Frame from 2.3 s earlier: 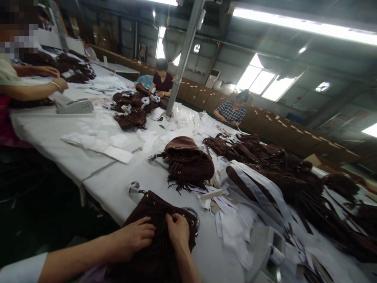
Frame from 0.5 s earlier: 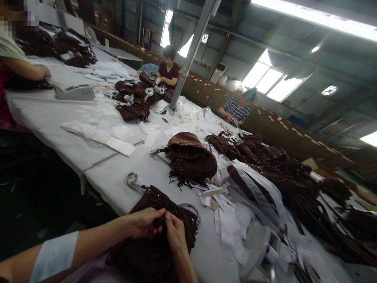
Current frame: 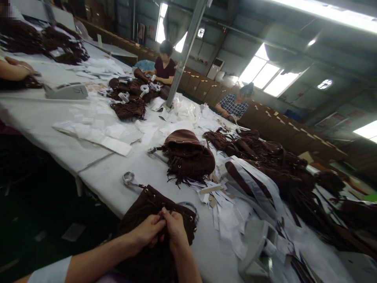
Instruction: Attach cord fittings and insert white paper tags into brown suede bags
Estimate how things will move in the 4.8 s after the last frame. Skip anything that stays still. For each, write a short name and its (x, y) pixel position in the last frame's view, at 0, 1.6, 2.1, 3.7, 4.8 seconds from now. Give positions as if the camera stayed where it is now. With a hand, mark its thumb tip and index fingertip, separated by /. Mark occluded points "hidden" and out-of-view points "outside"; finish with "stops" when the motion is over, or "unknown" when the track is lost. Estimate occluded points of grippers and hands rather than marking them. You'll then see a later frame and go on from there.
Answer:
brown suede fringed bag: (153, 234) (163, 227) (160, 240) hidden hidden

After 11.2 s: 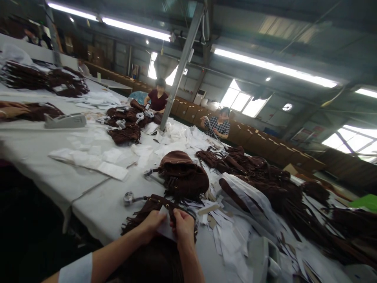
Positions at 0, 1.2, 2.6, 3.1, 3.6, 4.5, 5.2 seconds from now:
white paper piece: (166, 223) (163, 216) hidden hidden (161, 221) (159, 224) (156, 220)
right hand: (173, 207)/(171, 210) (170, 222)/(165, 223) unknown

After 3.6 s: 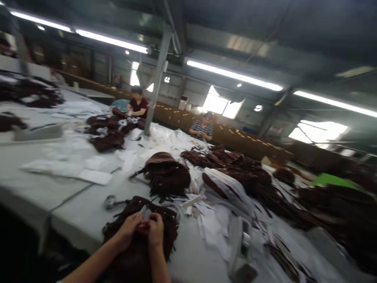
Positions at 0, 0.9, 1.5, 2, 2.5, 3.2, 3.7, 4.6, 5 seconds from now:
white paper piece: (145, 213) (143, 217) (140, 214) (141, 218) (141, 221) (144, 218) (141, 225) (141, 221) (141, 219)
clear tape piece: hidden hidden hidden hidden hidden hidden hidden (243, 282) (172, 228)
left hand: (147, 213)/(147, 217) (144, 210)/(143, 216) (143, 212)/(143, 213) (143, 218)/(146, 217) (144, 211)/(146, 219) (145, 213)/(142, 225) (143, 223)/(140, 233) unknown
right hand: (151, 213)/(149, 213) (146, 208)/(147, 220) (145, 211)/(146, 219) (147, 211)/(148, 219) (148, 208)/(149, 221) (151, 208)/(147, 222) (258, 254)/(255, 264) (243, 281)/outside (168, 226)/(167, 231)

